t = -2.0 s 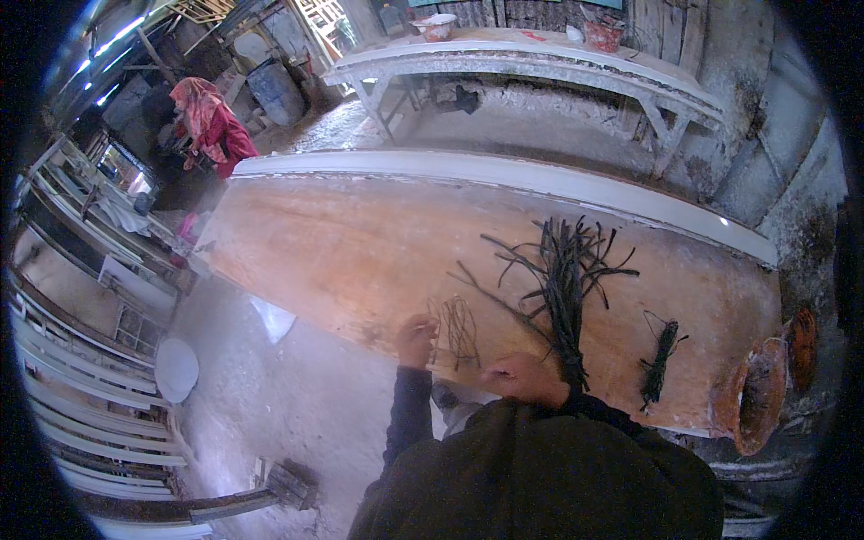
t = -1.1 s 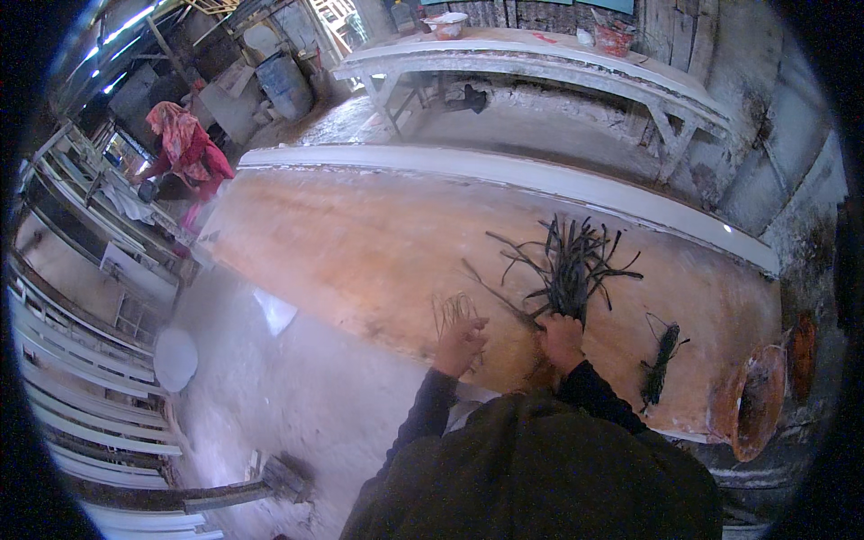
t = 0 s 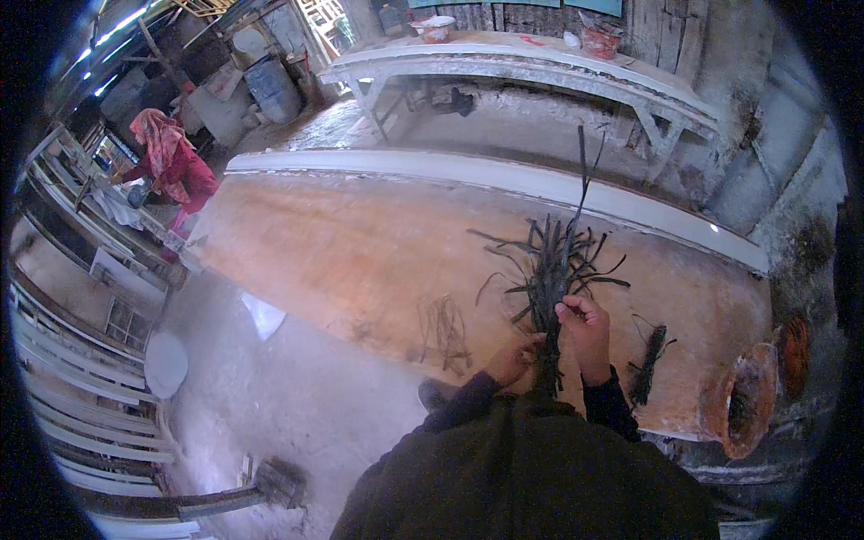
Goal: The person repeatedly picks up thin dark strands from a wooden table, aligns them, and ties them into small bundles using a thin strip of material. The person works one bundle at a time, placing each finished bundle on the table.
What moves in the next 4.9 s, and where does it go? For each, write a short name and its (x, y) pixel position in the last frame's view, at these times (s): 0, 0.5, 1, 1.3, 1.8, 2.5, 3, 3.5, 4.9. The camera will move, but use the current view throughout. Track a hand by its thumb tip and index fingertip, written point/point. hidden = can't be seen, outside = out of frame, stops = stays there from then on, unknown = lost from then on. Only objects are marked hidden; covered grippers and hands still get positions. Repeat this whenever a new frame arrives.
thin dark strand: (568, 256) (513, 282) (499, 296) (505, 295) (502, 298) (368, 345) (301, 352) (428, 321) (472, 339)
thin dark split strand: hidden hidden hidden hidden hidden (548, 323) (541, 316) (505, 323) (476, 332)
left hand: (535, 358)/(547, 336) (515, 330)/(516, 322) (499, 342)/(495, 340) (506, 349)/(500, 347) (510, 355)/(506, 353) (310, 355)/(318, 357) (302, 357)/(306, 362) (409, 350)/(410, 346) (403, 363)/(405, 354)
right hand: (560, 307)/(562, 303) (525, 329)/(526, 324) (505, 343)/(512, 339) (512, 348)/(516, 341) (513, 354)/(519, 349) (583, 315)/(588, 313) (571, 316)/(573, 314) (523, 330)/(528, 331) (605, 300)/(596, 298)

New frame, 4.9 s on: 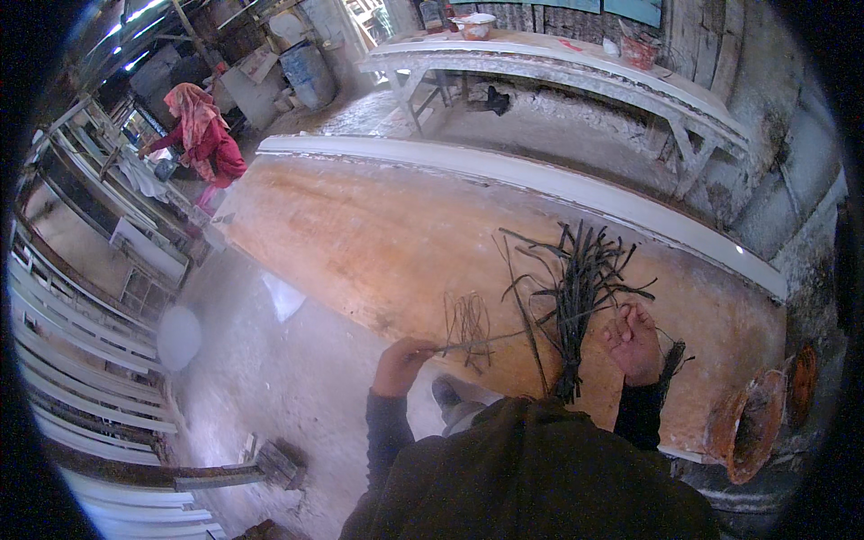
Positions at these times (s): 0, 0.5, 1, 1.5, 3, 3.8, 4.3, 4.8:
thin dark strand: (502, 336) (505, 335) (501, 359) (510, 277) (473, 308) (506, 308) (518, 314) (514, 352)
left hand: (428, 354)/(431, 346) (486, 347)/(487, 341) (511, 364)/(512, 356) (503, 338)/(505, 335) (499, 331)/(501, 336) (512, 352)/(506, 350) (508, 345)/(509, 345) (511, 359)/(504, 351)
right hand: (633, 310)/(625, 307) (559, 349)/(543, 334) (500, 370)/(497, 361) (525, 343)/(520, 336) (511, 345)/(511, 336) (522, 338)/(521, 339) (525, 348)/(525, 342) (521, 354)/(525, 349)

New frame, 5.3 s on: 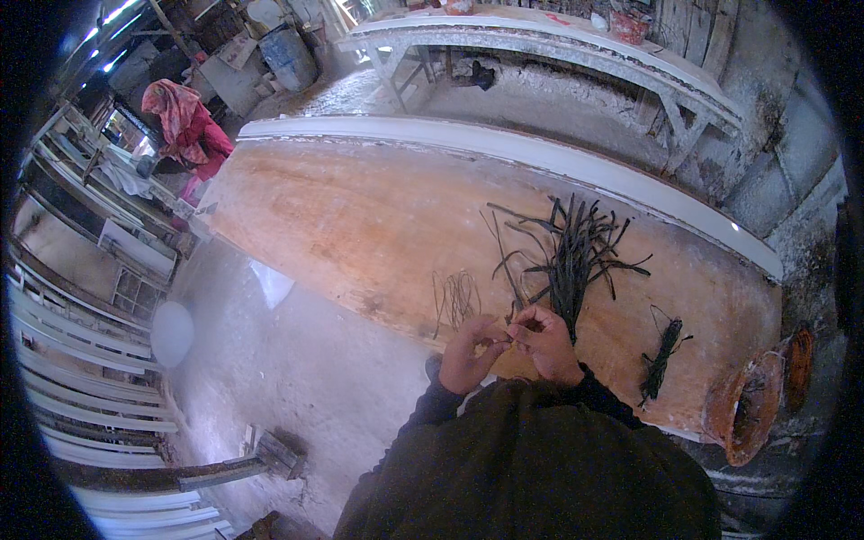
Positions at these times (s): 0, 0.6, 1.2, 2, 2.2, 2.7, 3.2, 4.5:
thin dark strand: (510, 328) (509, 332) (503, 330) (500, 334) (499, 330) (500, 328) (506, 331) (487, 340)
left hand: (502, 348)/(496, 321) (501, 342)/(485, 305) (500, 341)/(484, 307) (490, 338)/(481, 317) (495, 335)/(483, 314) (497, 340)/(497, 333) (497, 338)/(498, 332) (476, 338)/(474, 333)
right hand: (512, 328)/(515, 326) (516, 334)/(512, 326) (516, 335)/(513, 327) (510, 336)/(512, 332) (507, 337)/(505, 334) (518, 337)/(511, 333) (507, 340)/(511, 339) (496, 353)/(504, 344)

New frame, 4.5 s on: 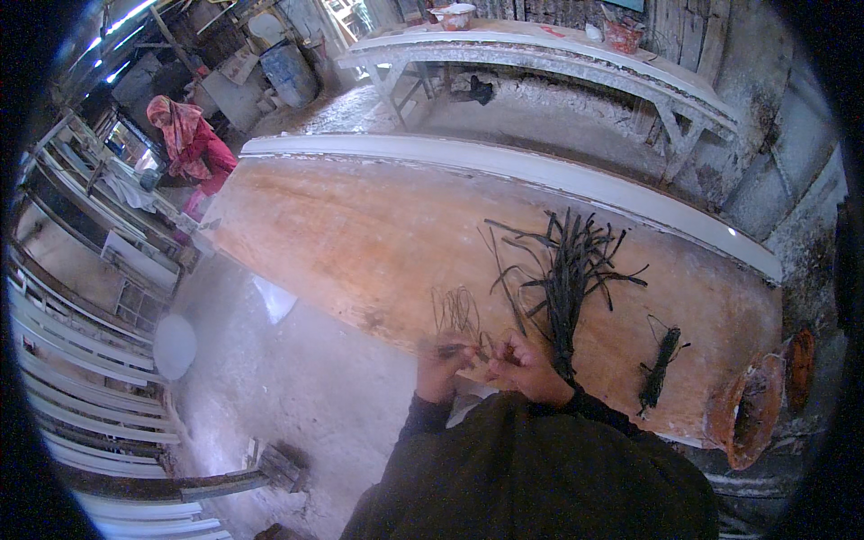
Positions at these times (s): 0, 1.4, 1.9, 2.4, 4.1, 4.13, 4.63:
thin dark strand: (483, 354) (491, 357) (506, 349) (481, 365) (522, 361) (527, 364) (494, 346)
left hand: (473, 351)/(471, 347) (463, 345)/(461, 345) (479, 368)/(476, 365) (462, 339)/(457, 339) (515, 384)/(511, 380) (518, 391)/(514, 386) (462, 339)/(457, 340)
right hand: (492, 366)/(500, 357) (517, 364)/(515, 356) (542, 325)/(542, 320) (516, 395)/(506, 391) (533, 340)/(533, 335) (536, 336)/(535, 330) (531, 361)/(528, 355)

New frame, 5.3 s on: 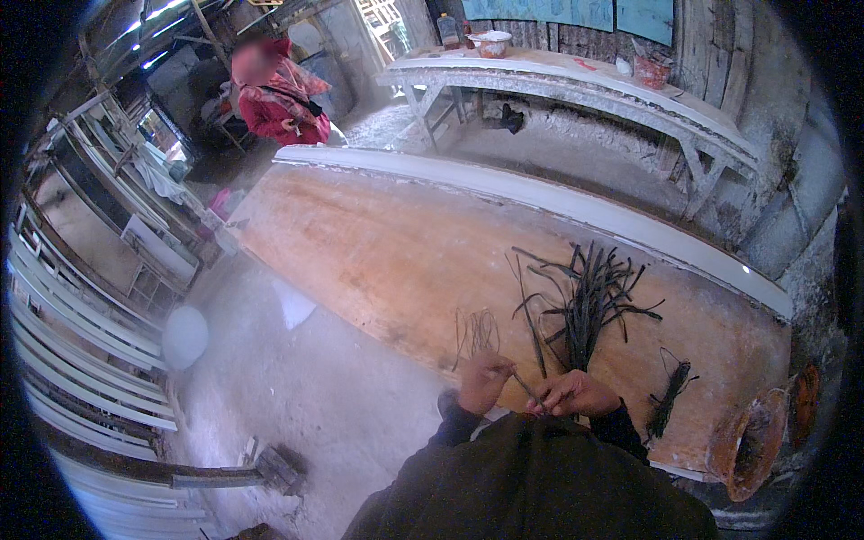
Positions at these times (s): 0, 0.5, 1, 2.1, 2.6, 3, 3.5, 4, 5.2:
thin dark strand: (527, 389) (543, 380) (522, 363) (538, 375) (508, 381) (544, 376) (521, 362) (506, 385) (531, 360)
left hand: (511, 368)/(508, 366) (530, 396)/(531, 392) (496, 365)/(492, 365) (516, 395)/(516, 393) (495, 365)/(493, 366) (533, 396)/(534, 395) (495, 363)/(492, 363) (500, 360)/(499, 360) (507, 372)/(502, 367)
right hand: (553, 417)/(542, 410) (555, 359)/(556, 355) (563, 366)/(561, 358) (564, 353)/(567, 347) (530, 418)/(525, 408) (555, 358)/(561, 353) (557, 367)/(561, 363) (527, 418)/(519, 415) (565, 357)/(567, 352)

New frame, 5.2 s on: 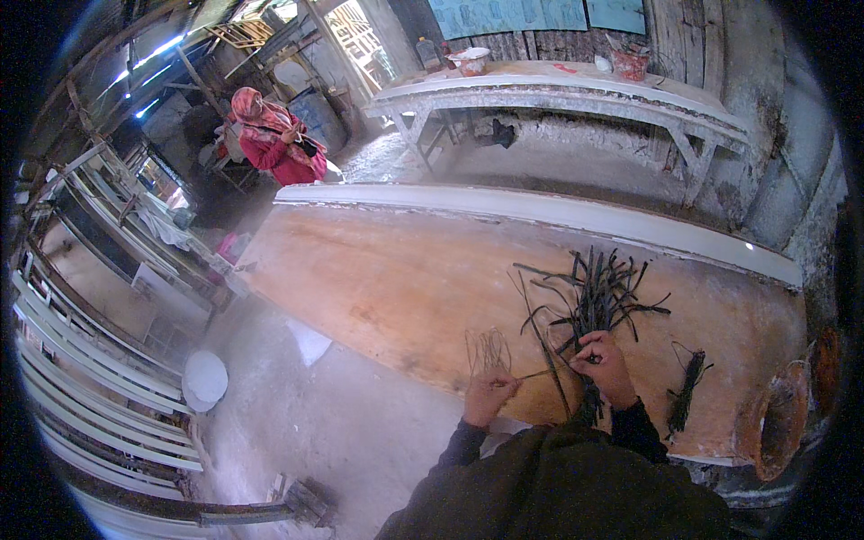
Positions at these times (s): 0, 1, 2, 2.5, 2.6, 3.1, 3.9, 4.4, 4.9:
thin dark strand: (540, 373) (563, 372) (547, 386) (542, 374) (529, 379) (528, 390) (490, 382) (490, 380) (495, 361)
left hand: (518, 387)/(513, 383) (553, 415)/(552, 413) (539, 394)/(538, 391) (519, 391)/(516, 389) (501, 378)/(499, 379) (518, 381)/(515, 382) (469, 372)/(472, 370) (469, 356)/(469, 354) (490, 342)/(492, 321)
right hand: (573, 365)/(575, 360) (577, 348)/(581, 345) (559, 369)/(570, 370) (575, 363)/(574, 359) (560, 391)/(557, 388) (544, 393)/(551, 390) (529, 405)/(532, 398) (536, 393)/(544, 386) (553, 388)/(564, 385)

